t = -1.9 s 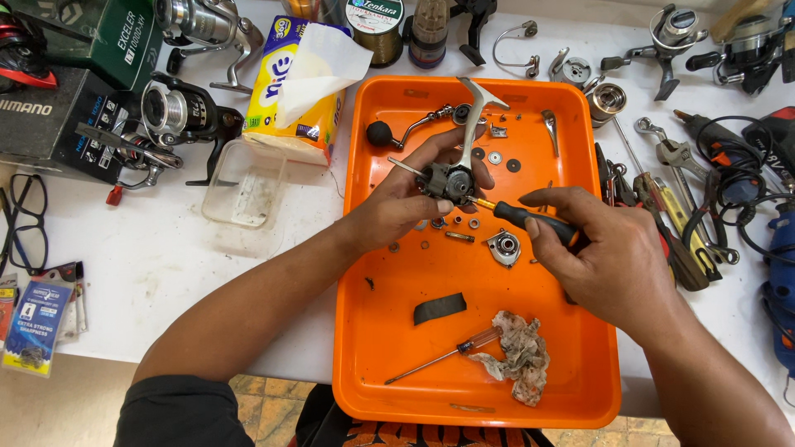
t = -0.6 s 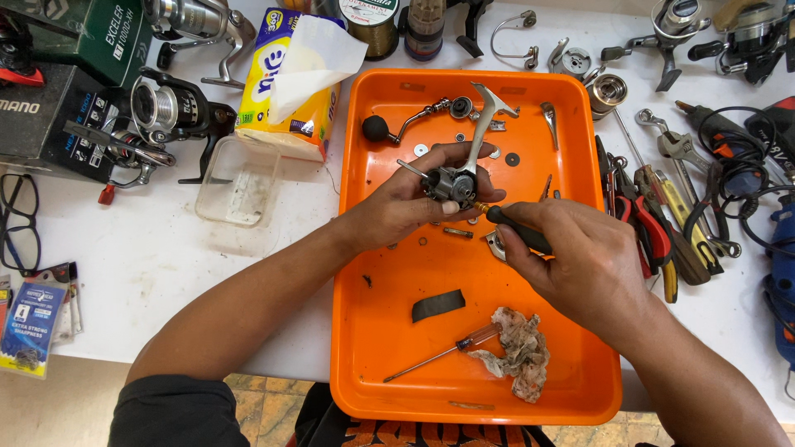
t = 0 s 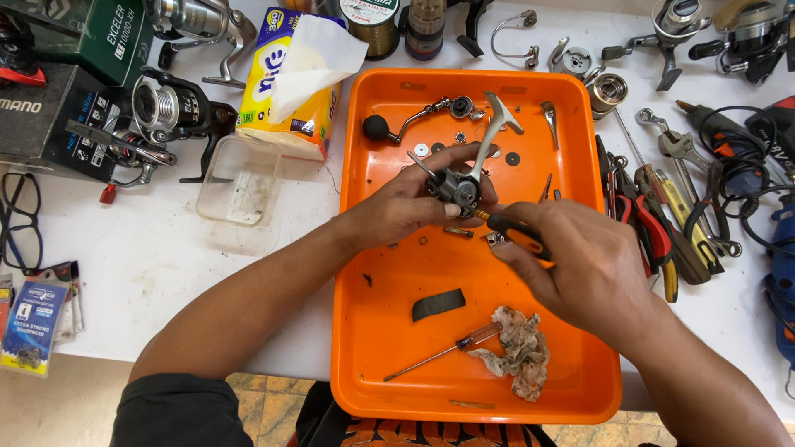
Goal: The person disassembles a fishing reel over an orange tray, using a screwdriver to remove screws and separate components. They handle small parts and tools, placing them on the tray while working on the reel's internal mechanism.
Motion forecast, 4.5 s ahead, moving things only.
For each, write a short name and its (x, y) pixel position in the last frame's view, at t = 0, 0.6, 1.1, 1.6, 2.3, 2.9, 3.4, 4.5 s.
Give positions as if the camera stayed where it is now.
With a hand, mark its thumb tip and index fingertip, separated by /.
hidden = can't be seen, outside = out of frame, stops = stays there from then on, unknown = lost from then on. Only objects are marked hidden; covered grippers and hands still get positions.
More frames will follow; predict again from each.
fishing reel body with silver foot: (461, 189) (460, 198) (458, 199) (453, 202) stops
thin metal reel shaft: (421, 165) (429, 161) (430, 160) (434, 156) (433, 157) (436, 149) stops
left hand: (457, 211)/(487, 154) (461, 192)/(488, 147) (462, 193)/(487, 145) (462, 190)/(491, 158) (461, 192)/(483, 179) (440, 160)/(489, 181) stops
right hand: (497, 244)/(506, 217) (517, 240)/(511, 197) (494, 248)/(511, 200) (503, 241)/(507, 202) (493, 257)/(503, 202) (493, 250)/(499, 206) (498, 251)/(495, 206) (494, 251)/(500, 211)

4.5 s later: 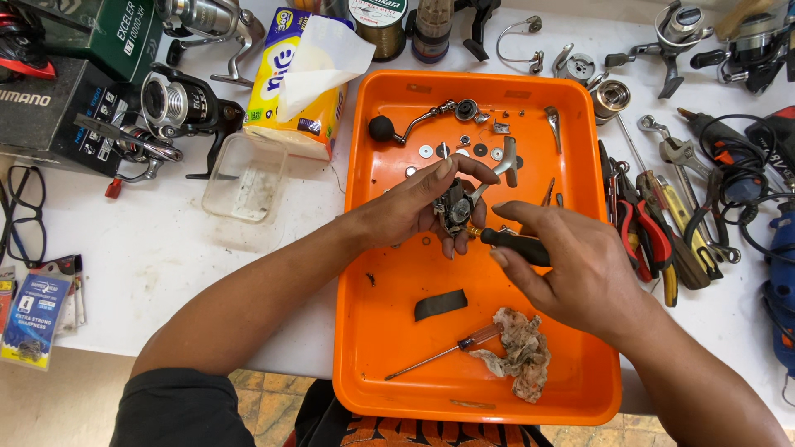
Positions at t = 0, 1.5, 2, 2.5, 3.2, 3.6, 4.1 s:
fishing reel body with silver foot: (456, 206) (457, 203) (458, 183) (475, 190) (478, 193) (475, 192) (454, 180)
black and orange screwdriver: (511, 242) (501, 236) (528, 206) (528, 222) (520, 227) (519, 228) (533, 212)
thin metal reel shaft: (445, 150) (439, 147) (417, 145) (433, 171) (445, 185) (440, 175) (428, 131)
left hand: (450, 163)/(494, 183) (446, 158)/(492, 181) (442, 157)/(481, 152) (461, 187)/(496, 145) (473, 207)/(497, 144) (469, 196)/(497, 146) (441, 152)/(474, 160)
right hand: (500, 251)/(506, 211) (527, 244)/(495, 234) (531, 220)/(510, 198) (501, 213)/(501, 199) (494, 217)/(499, 204) (493, 217)/(498, 206) (523, 225)/(519, 189)

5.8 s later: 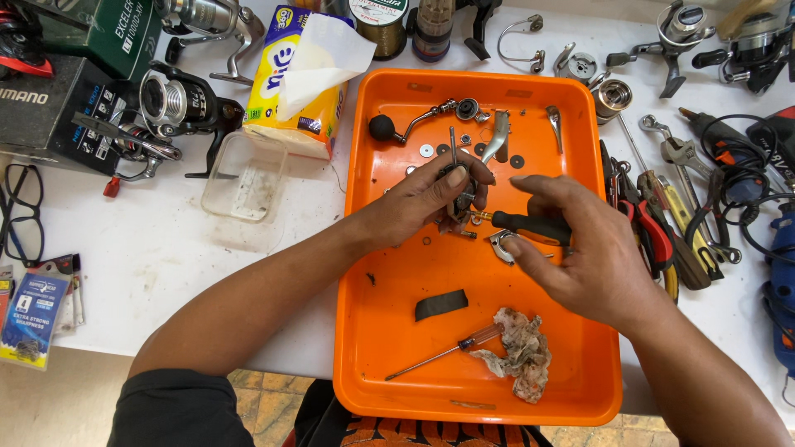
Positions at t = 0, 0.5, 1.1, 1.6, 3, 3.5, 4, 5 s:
fishing reel body with silver foot: (462, 197) (461, 197) (459, 199) (457, 198) (477, 217) (473, 215) (400, 130) (405, 144)
black and orange screwdriver: (523, 225) (522, 224) (517, 231) (517, 235) (468, 276) (468, 278) (475, 280) (475, 280)
thin metal reel shaft: (453, 147) (454, 145) (453, 149) (449, 146) (458, 165) (454, 158) (362, 79) (380, 94)
left hand: (460, 170)/(485, 186) (461, 172)/(483, 186) (464, 178)/(479, 189) (460, 172)/(477, 190) (475, 191)/(510, 196) (466, 182)/(507, 195) (379, 98)/(422, 112) (393, 111)/(429, 108)
right hand: (508, 240)/(516, 182) (516, 230)/(523, 177) (509, 240)/(511, 192) (509, 242)/(504, 208) (501, 218)/(469, 258) (489, 221)/(469, 261) (436, 251)/(420, 252) (389, 240)/(385, 233)

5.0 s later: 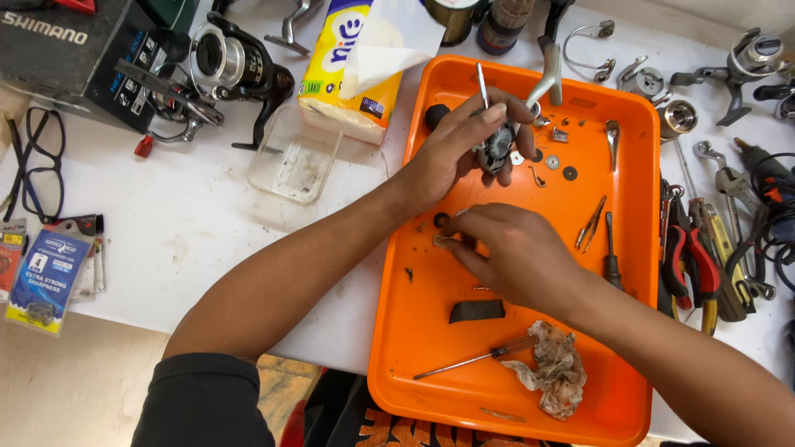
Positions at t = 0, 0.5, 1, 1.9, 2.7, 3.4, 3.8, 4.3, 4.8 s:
fishing reel body with silver foot: (498, 145) (559, 193) (558, 237) (559, 260) (560, 251) (555, 239) (549, 241) (566, 242) (510, 274)
thin metal reel shaft: (482, 87) (545, 124) (576, 188) (632, 190) (634, 207) (623, 214) (649, 200) (676, 192) (652, 196)
left hand: (497, 109)/(529, 110) (553, 149)/(574, 159) (569, 211)/(567, 224) (582, 248)/(578, 263) (576, 228)/(557, 245) (573, 246)/(544, 246) (574, 242)/(545, 247) (560, 258)/(560, 235) (493, 296)/(498, 257)
right hand: (449, 241)/(446, 233) (564, 219)/(577, 214) (629, 225)/(642, 195) (696, 166)/(679, 172) (702, 185)/(680, 181) (698, 199)/(671, 191) (724, 181)/(700, 176) (750, 173)/(726, 166) (719, 181)/(705, 175)

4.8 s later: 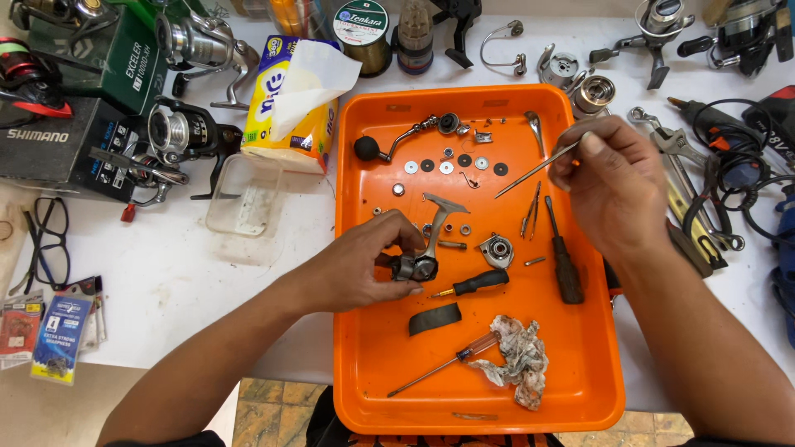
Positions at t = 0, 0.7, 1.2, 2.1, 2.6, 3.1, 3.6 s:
fishing reel body with silver foot: (420, 266) (410, 224) (408, 260) (400, 282) (395, 288) stops
thin metal reel shaft: (537, 170) (516, 156) (517, 172) (513, 189) (500, 207) (457, 226) (432, 220)
crumpled dirty tissue: (520, 360) (520, 360) (520, 360) (520, 360) (520, 360) (520, 360) (498, 346)
left hand: (417, 290)/(418, 253) (411, 242)/(409, 210) (414, 280)/(409, 251) (403, 300)/(399, 266) (411, 250)/(409, 240) (465, 236)/(464, 223) (434, 208)/(431, 201)
right hand: (585, 144)/(576, 141) (556, 134)/(542, 132) (557, 147)/(546, 147) (544, 155)/(530, 157) (525, 176)/(506, 178) (467, 227)/(452, 219) (507, 364)/(512, 322)

